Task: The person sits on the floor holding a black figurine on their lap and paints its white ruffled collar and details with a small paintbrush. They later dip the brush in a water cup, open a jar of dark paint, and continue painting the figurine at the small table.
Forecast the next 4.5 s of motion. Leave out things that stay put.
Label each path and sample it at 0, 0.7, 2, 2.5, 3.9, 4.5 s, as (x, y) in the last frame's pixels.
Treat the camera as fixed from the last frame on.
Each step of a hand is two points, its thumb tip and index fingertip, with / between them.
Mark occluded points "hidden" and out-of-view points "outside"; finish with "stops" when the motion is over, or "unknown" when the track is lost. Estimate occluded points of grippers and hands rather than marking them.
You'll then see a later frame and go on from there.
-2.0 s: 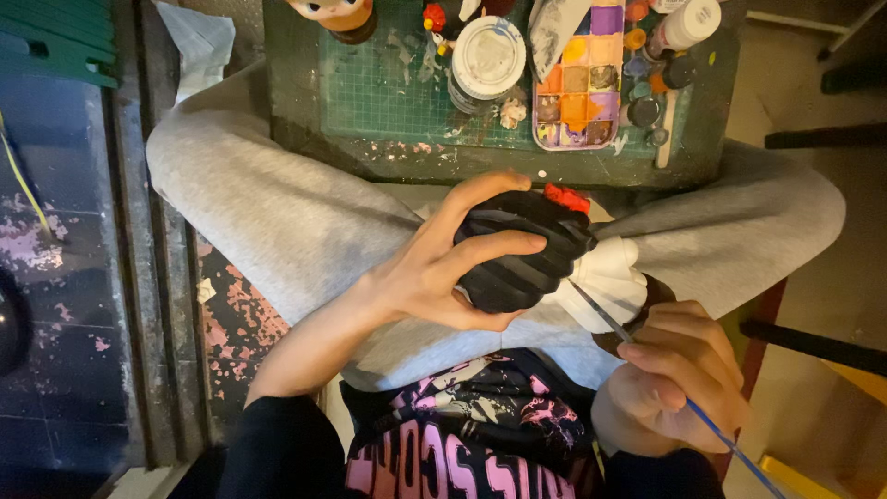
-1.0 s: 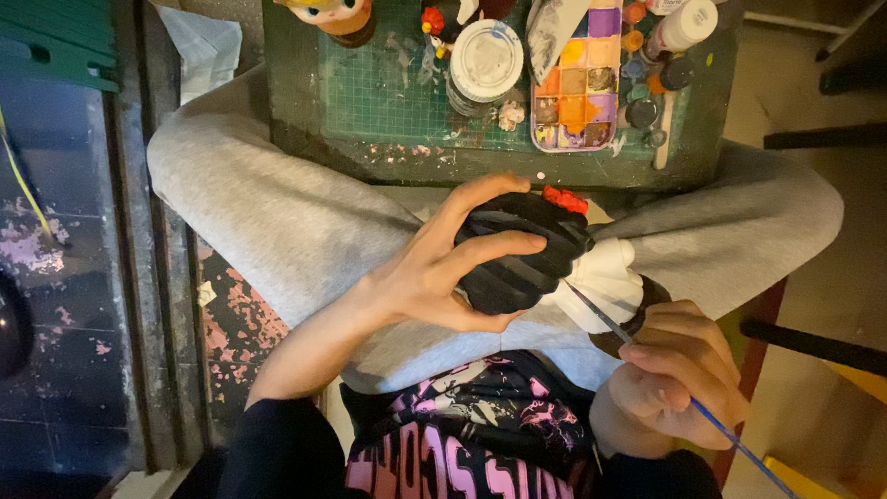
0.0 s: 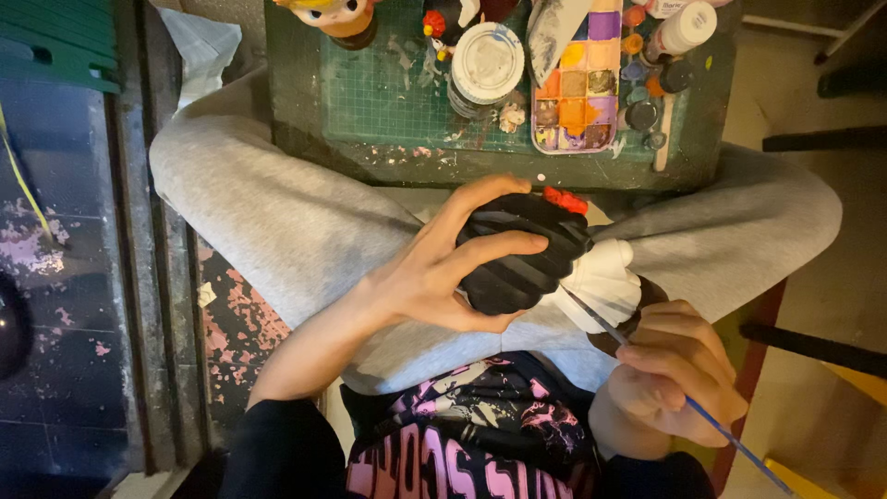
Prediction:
black-haired figurine with red roses and white dress: (557, 268) (557, 267) (559, 269) (559, 268) (559, 265) (541, 255)
thin blue paintbrush: (675, 390) (668, 383) (672, 385) (668, 378) (663, 374) (683, 250)
left hand: (514, 307)/(536, 241) (512, 304)/(537, 240) (511, 305)/(538, 241) (512, 306)/(539, 242) (512, 306)/(538, 239) (507, 295)/(499, 216)
right hand: (660, 395)/(635, 342) (651, 392)/(634, 337) (664, 405)/(641, 344) (662, 395)/(638, 340) (658, 399)/(632, 346) (703, 280)/(678, 246)

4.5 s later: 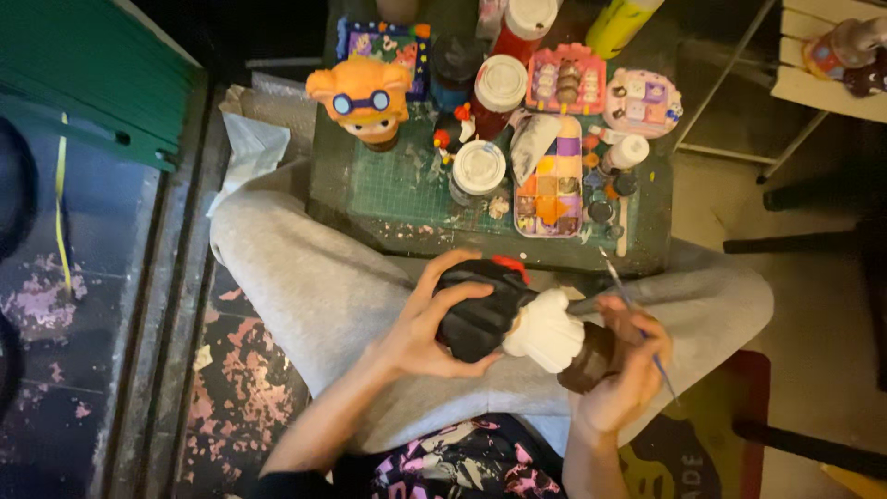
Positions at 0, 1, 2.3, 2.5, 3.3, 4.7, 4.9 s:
black-haired figurine with red roses and white dress: (521, 323) (530, 334) (554, 325) (548, 322) (524, 327) (514, 326) (514, 324)
thin blue paintbrush: (639, 324) (645, 389) (704, 305) (694, 297) (629, 444) (601, 430) (601, 428)
left hand: (492, 357)/(485, 286) (448, 381)/(421, 261) (546, 386)/(436, 276) (545, 368)/(436, 269) (510, 361)/(421, 282) (506, 358)/(421, 299) (506, 359)/(421, 300)
right hand: (657, 350)/(635, 322) (636, 428)/(637, 394) (719, 343)/(697, 308) (707, 327)/(684, 295) (632, 485)/(608, 423) (595, 459)/(572, 391) (593, 462)/(572, 393)

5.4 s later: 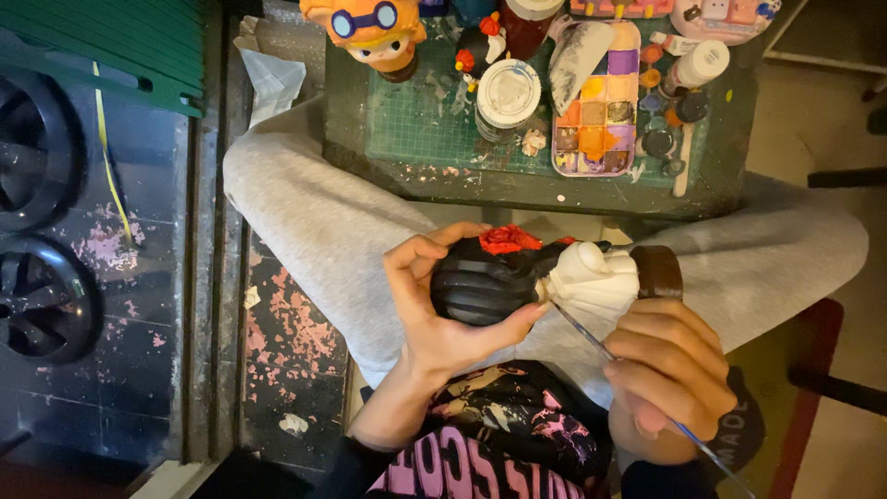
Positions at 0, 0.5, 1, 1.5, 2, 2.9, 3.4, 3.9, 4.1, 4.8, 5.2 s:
black-haired figurine with red roses and white dress: (549, 277) (547, 277) (547, 278) (547, 276) (547, 276) (546, 279) (552, 310) (553, 312) (554, 298) (542, 278) (540, 279)
thin blue paintbrush: (651, 399) (643, 391) (651, 396) (651, 394) (656, 397) (691, 397) (700, 271) (741, 400) (719, 404) (727, 372) (745, 366)
left hand: (539, 313)/(441, 250) (537, 313)/(442, 252) (536, 314)/(442, 253) (537, 310)/(442, 255) (536, 310)/(442, 253) (532, 308)/(440, 255) (533, 360)/(477, 309) (377, 372)/(370, 201) (456, 295)/(441, 160) (513, 303)/(448, 154) (488, 294)/(450, 153)
right hand: (644, 439)/(616, 357) (630, 422)/(611, 346) (635, 423)/(615, 351) (629, 419)/(613, 347) (629, 416)/(609, 347) (710, 433)/(652, 370) (732, 290)/(696, 261) (696, 436)/(709, 401) (679, 445)/(677, 403) (732, 420)/(731, 374) (772, 405)/(749, 364)

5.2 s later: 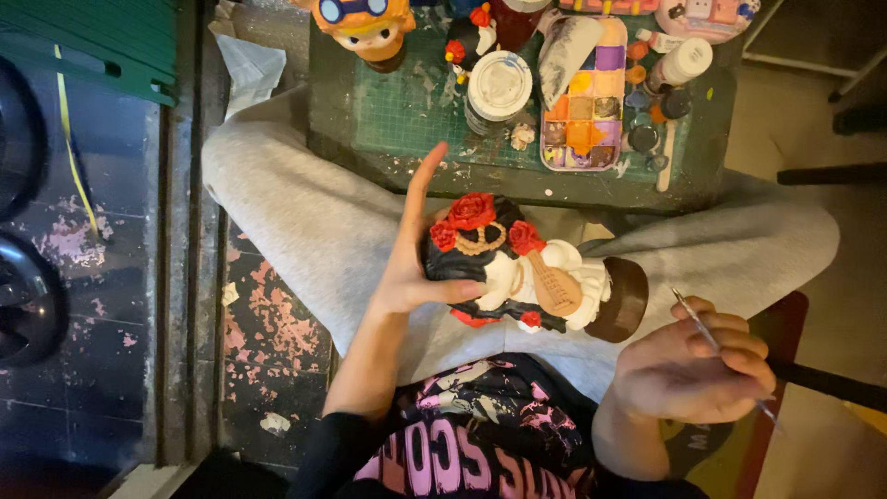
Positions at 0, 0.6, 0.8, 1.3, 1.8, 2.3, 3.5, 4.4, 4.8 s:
black-haired figurine with red roses and white dress: (529, 274) (526, 294) (525, 284) (516, 263) (518, 266) (524, 262) (494, 264) stops
thin blue paintbrush: (725, 358) (686, 334) (683, 326) (670, 324) (671, 314) (696, 302) (652, 344) (667, 316) (663, 316)
left hand: (477, 290)/(438, 147) (473, 291)/(470, 160) (479, 280)/(481, 146) (520, 243)/(554, 124) (524, 232)/(542, 140) (524, 224)/(524, 136) (454, 273)/(526, 134) (486, 246)/(520, 129) (489, 252)/(522, 119)
right hand: (751, 394)/(729, 355) (711, 364)/(685, 333) (707, 359)/(679, 330) (678, 355)/(670, 325) (683, 343)/(670, 315) (716, 329)/(698, 303) (673, 387)/(660, 348) (684, 349)/(670, 320) (675, 349)/(665, 317)

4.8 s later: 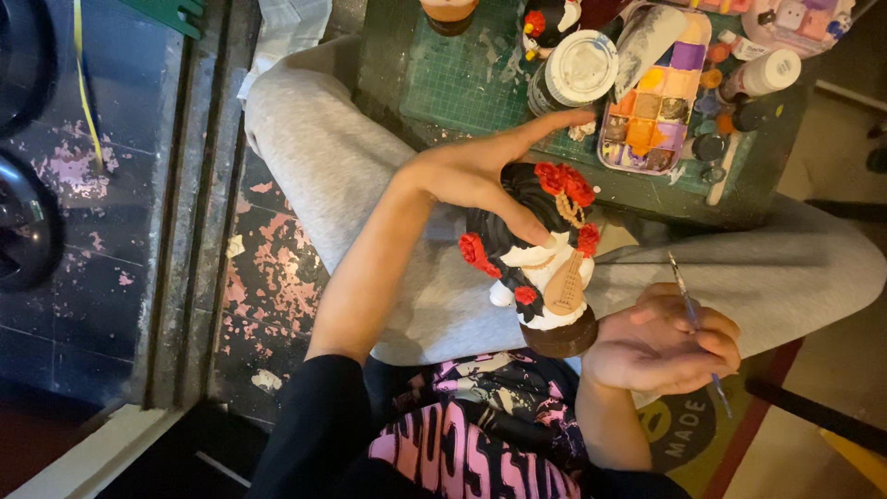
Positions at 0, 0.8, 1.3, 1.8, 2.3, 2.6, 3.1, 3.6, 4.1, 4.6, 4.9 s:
black-haired figurine with red roses and white dress: (539, 259) (540, 257) (540, 257) (538, 256) (489, 165) (449, 96) (465, 44) (468, 34) (441, 6) stops
thin blue paintbrush: (700, 334) (698, 328) (698, 327) (694, 319) (704, 221) outside outside outside outside outside outside
left hand: (535, 245)/(591, 110) (525, 261)/(595, 112) (531, 265)/(594, 114) (534, 266)/(589, 103) (495, 204)/(445, 66) (487, 153)/(400, 30) (504, 133)/outside (518, 115)/outside (525, 92)/outside (391, 90)/(389, 118) (379, 121)/(382, 142)
right hand: (709, 369)/(701, 335) (714, 365)/(704, 330) (712, 365)/(699, 329) (713, 345)/(697, 323) (706, 219)/(722, 226) (737, 22)/outside outside outside outside outside outside

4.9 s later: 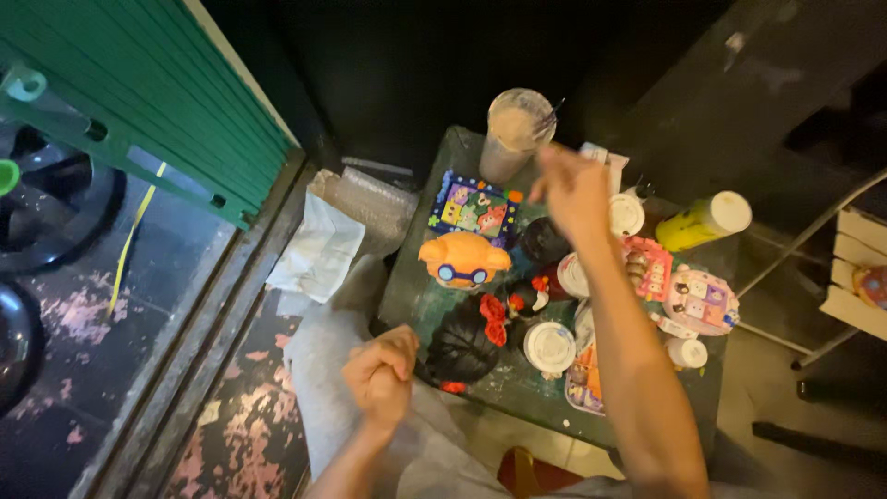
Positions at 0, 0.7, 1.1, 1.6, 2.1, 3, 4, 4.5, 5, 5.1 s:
black-haired figurine with red roses and white dress: (467, 342) (467, 342) (467, 342) (467, 342) (466, 331) (454, 361) (472, 328) (465, 330) (457, 366) (463, 368)
thin blue paintbrush: (538, 150) (528, 153) (534, 145) (531, 148) (521, 141) (515, 139) (537, 140) (550, 151) stops
left hand: (400, 360)/(400, 375) (401, 338)/(402, 346) (403, 330)/(406, 338) (394, 328)/(402, 330) (493, 358)/(434, 264) (470, 348)/(413, 245) (487, 352)/(435, 255) (482, 355)/(432, 258) (481, 338)/(418, 237) (486, 333)/(427, 227)
right hand: (539, 154)/(531, 155) (535, 144)/(528, 139) (538, 145)/(531, 141) (538, 139)/(530, 144) (521, 130)/(507, 130) (515, 123)/(508, 123) (542, 142)/(536, 128) (557, 152)/(551, 141) (539, 141)/(534, 128) (547, 132)/(542, 114)

